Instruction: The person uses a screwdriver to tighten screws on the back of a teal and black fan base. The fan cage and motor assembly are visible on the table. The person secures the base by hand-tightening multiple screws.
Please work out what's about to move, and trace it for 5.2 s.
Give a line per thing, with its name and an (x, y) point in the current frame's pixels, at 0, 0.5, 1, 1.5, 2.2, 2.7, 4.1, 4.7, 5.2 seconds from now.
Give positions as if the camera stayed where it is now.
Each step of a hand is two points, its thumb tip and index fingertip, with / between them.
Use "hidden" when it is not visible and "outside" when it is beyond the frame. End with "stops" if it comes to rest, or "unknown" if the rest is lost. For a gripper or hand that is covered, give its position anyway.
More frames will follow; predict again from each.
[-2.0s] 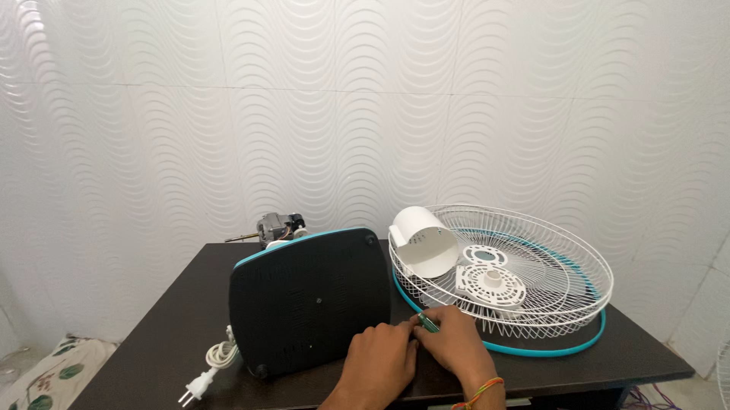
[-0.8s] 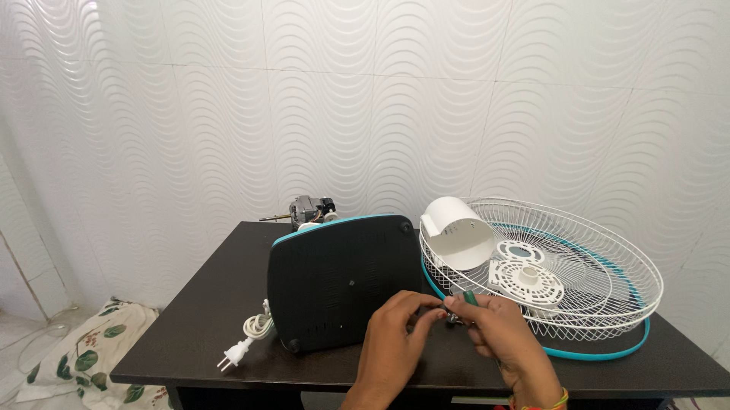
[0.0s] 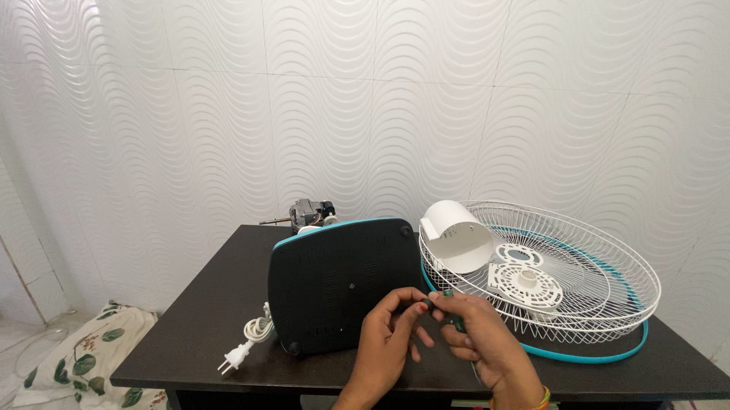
green-handled screwdriver: (459, 322) (457, 307) (463, 305) (464, 302) (418, 292) (351, 262) (351, 275) (355, 273) (361, 249)
teal and black fan base with motor: (346, 286) (346, 286) (346, 286) (346, 286) (354, 286) stops
small black rubber foot with screw: (429, 302) (413, 294) (415, 291) (425, 281) (369, 273) (310, 266) stops
left hand: (421, 306)/(430, 303) (409, 297)/(415, 297) (401, 294)/(416, 293) (278, 258)/(278, 251) (319, 288)/(286, 276) (320, 304)/(298, 266) (306, 272)/(313, 243) (306, 268)/(316, 248) (303, 271)/(315, 255)
right hand: (437, 294)/(442, 315) (416, 300)/(421, 293) (423, 294)/(425, 292) (428, 288)/(427, 284) (376, 283)/(374, 270) (316, 271)/(310, 257) (313, 265)/(315, 257) (315, 262)/(316, 254) (343, 244)/(329, 251)

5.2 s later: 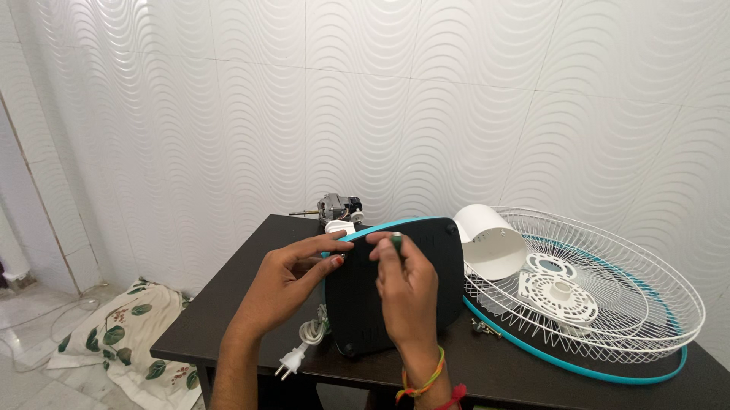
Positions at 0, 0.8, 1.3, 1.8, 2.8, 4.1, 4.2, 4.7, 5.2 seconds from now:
green-handled screwdriver: (397, 246) (385, 272) (383, 271) (377, 275) (381, 273) (365, 283) stops
left hand: (337, 262)/(348, 248) (340, 264)/(348, 251) (344, 266)/(348, 250) (341, 265)/(347, 244) (343, 265)/(346, 246) (343, 265)/(347, 241) (344, 264)/(347, 248) (344, 263)/(349, 250) (337, 259)/(339, 230)
right hand: (380, 239)/(364, 245) (386, 274)/(388, 265) (380, 272)/(386, 263) (367, 278)/(375, 269) (369, 274)/(379, 267) (345, 284)/(373, 300) (346, 285)/(368, 299) (345, 288)/(369, 291) (347, 286)/(369, 290)

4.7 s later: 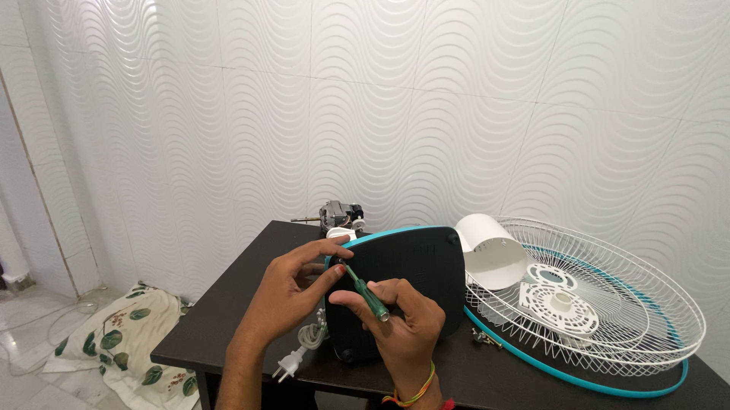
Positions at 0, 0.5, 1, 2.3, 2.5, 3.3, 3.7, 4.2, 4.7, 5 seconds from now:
green-handled screwdriver: (364, 290) (363, 289) (366, 287) (378, 280) (378, 283) (369, 292) (364, 293) stops
left hand: (345, 270)/(350, 257) (337, 266)/(340, 237) (359, 267)/(361, 232) (357, 260)/(366, 243) (358, 261)/(366, 242) (356, 259)/(366, 243) (357, 260)/(364, 240) (357, 264)/(359, 240) stops
right hand: (346, 295)/(370, 299) (348, 293)/(369, 298) (352, 290)/(372, 295) (359, 273)/(360, 271) (360, 276)/(362, 275) (355, 280)/(357, 284) (346, 284)/(350, 288) stops

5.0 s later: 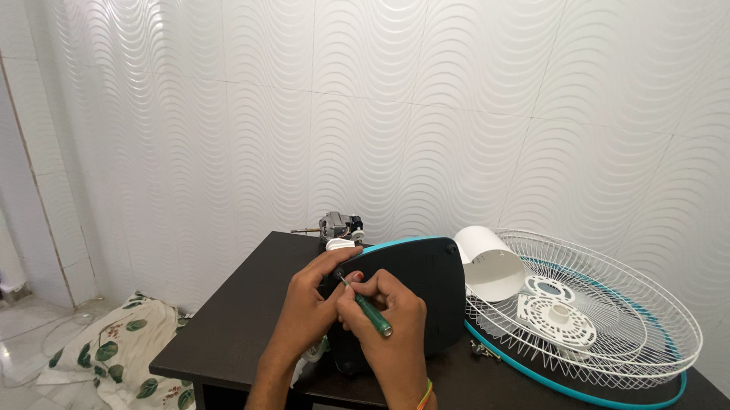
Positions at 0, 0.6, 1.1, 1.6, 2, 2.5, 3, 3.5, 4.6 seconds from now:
left hand: (357, 278)/(359, 250) (354, 284)/(347, 246) (353, 282)/(352, 278) (354, 281)/(354, 273) (358, 286)/(350, 266) (355, 280)/(355, 277) (357, 283)/(354, 273) (358, 289)/(360, 274) (363, 289)/(370, 273)
right hand: (344, 290)/(350, 304) (355, 287)/(361, 281) (349, 291)/(364, 289) (382, 320)/(387, 302) (370, 303)/(386, 316) (382, 321)/(391, 307) (381, 302)/(387, 320) (387, 314)/(391, 311) (381, 290)/(392, 341)

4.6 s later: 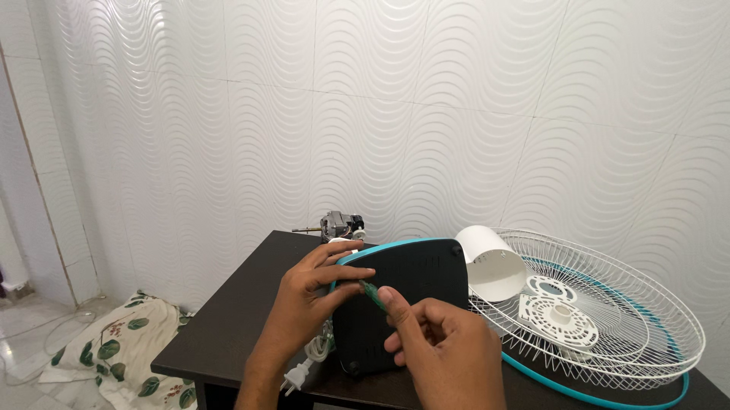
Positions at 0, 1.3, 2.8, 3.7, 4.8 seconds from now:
left hand: (364, 289)/(372, 273) (360, 282)/(360, 251) (361, 280)/(365, 252) (358, 282)/(366, 248) (369, 289)/(374, 251)
right hand: (383, 290)/(394, 341) (389, 302)/(397, 292) (389, 321)/(396, 303) (387, 317)/(393, 299) (386, 302)/(400, 310)

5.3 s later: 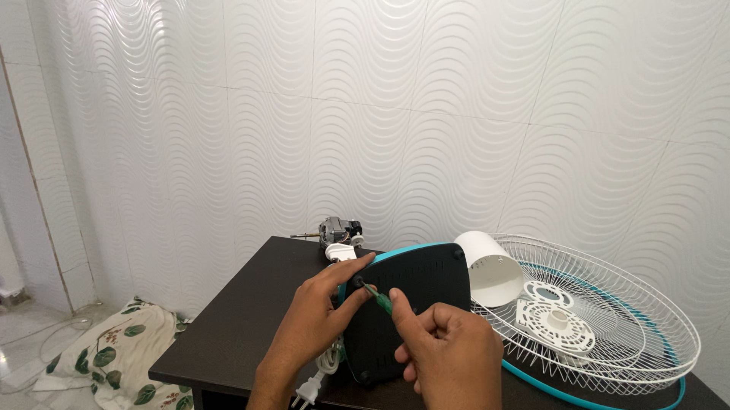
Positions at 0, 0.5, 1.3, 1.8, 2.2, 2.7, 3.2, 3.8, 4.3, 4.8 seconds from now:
green-handled screwdriver: (383, 302) (381, 300) (389, 300) (398, 296) (397, 298) (396, 298) (395, 301) (393, 301) (393, 302) (393, 308)
right hand: (394, 296)/(407, 345) (389, 300)/(403, 341) (405, 277)/(403, 341) (401, 282)/(411, 288) (392, 298)/(399, 295) (389, 289)/(400, 297) (387, 290)/(401, 328) (394, 272)/(395, 335) (385, 280)/(389, 329) (385, 312)/(398, 305)

